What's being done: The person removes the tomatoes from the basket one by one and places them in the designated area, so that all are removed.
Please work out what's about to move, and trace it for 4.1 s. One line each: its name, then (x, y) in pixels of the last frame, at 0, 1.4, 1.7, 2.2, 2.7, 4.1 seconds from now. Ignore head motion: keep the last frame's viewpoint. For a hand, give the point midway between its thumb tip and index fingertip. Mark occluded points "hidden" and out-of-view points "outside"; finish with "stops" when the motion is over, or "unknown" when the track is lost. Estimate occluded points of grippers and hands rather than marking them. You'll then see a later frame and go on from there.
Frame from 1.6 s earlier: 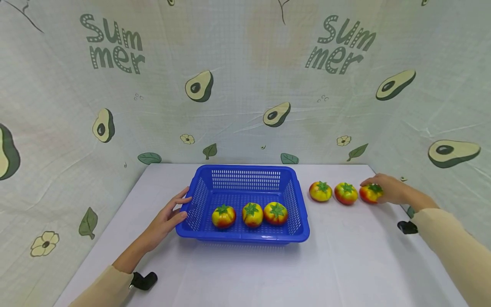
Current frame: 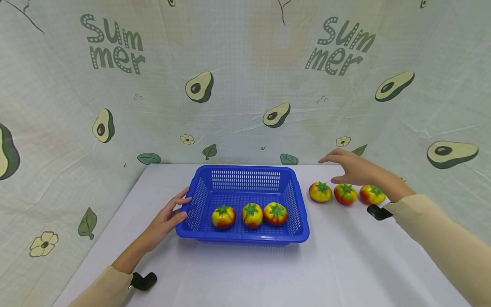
red and yellow tomato: (223, 217) (223, 217) (223, 217) (223, 217) (223, 218) (239, 198)
right hand: (329, 174) (238, 189) (230, 194) (223, 205) (218, 215) (237, 199)

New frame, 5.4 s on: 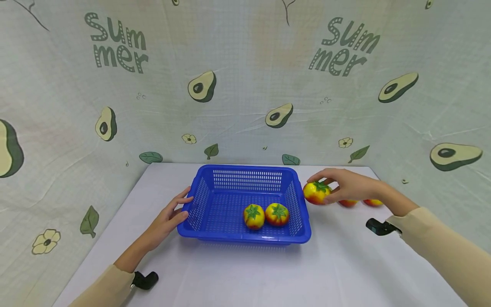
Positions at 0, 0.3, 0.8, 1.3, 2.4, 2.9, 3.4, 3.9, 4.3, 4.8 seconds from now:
red and yellow tomato: (317, 193) (326, 199) (332, 210) (332, 216) (331, 217) (330, 218) stops
right hand: (318, 194) (328, 200) (334, 211) (334, 217) (332, 219) (334, 216) (329, 205) (305, 193) (281, 191) (260, 199)

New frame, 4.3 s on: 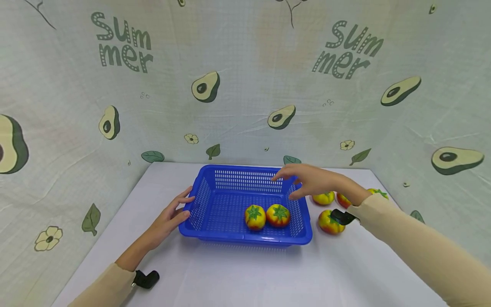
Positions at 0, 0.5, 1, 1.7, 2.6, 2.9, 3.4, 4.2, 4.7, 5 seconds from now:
red and yellow tomato: (255, 217) (255, 217) (255, 217) (253, 216) (252, 216) (251, 212) (261, 193) (304, 182) (330, 192) (342, 196)
right hand: (282, 192) (261, 200) (253, 210) (248, 220) (248, 220) (248, 216) (259, 196) (303, 182) (331, 191) (343, 196)

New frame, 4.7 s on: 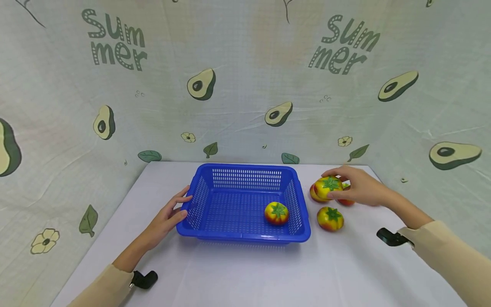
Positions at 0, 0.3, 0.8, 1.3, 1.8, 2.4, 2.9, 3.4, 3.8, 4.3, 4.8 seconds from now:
red and yellow tomato: (328, 188) (340, 193) (353, 204) (360, 213) (359, 216) stops
right hand: (329, 188) (341, 193) (354, 203) (361, 212) (360, 217) (361, 218) (361, 219) (362, 215) (357, 203) (326, 196) (292, 199)

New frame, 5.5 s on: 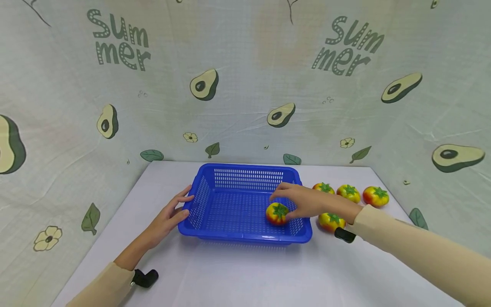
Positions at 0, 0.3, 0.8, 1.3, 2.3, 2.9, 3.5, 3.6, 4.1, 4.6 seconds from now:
red and yellow tomato: (278, 214) (277, 213) (276, 213) (274, 214) (277, 206) (300, 189) (344, 190) (349, 192) (377, 202) hidden
right hand: (279, 213) (277, 217) (274, 218) (271, 219) (274, 211) (298, 193) (342, 194) (349, 196) (376, 205) unknown

